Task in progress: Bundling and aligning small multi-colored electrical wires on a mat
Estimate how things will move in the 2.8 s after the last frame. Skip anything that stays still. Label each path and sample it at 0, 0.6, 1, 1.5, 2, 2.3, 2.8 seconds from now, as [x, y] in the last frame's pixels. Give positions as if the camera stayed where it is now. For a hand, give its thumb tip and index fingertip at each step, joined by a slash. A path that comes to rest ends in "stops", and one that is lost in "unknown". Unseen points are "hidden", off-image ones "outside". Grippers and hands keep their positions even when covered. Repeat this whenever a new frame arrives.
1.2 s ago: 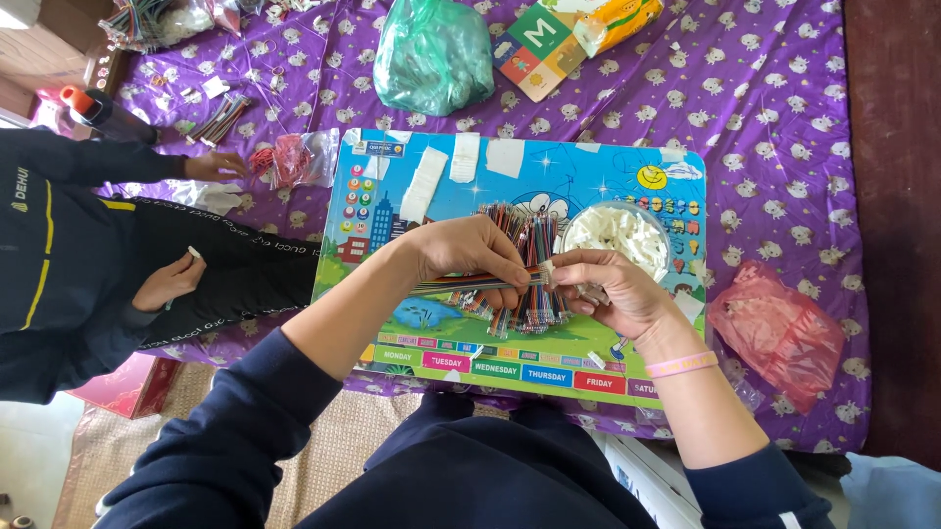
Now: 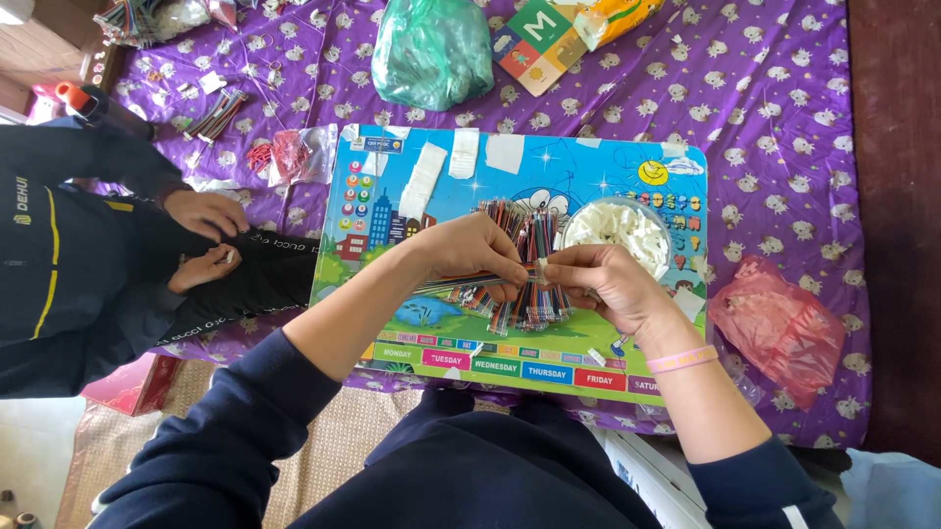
small bundle of multi-colored wires: [470, 279] [474, 286] [507, 285] [522, 268] [517, 285] [526, 274] [520, 273]
left hand: [525, 280]/[526, 283] [533, 273]/[532, 284] [525, 278]/[527, 291] [528, 272]/[505, 282] [521, 278]/[515, 300] [523, 273]/[517, 293] [527, 276]/[502, 286]

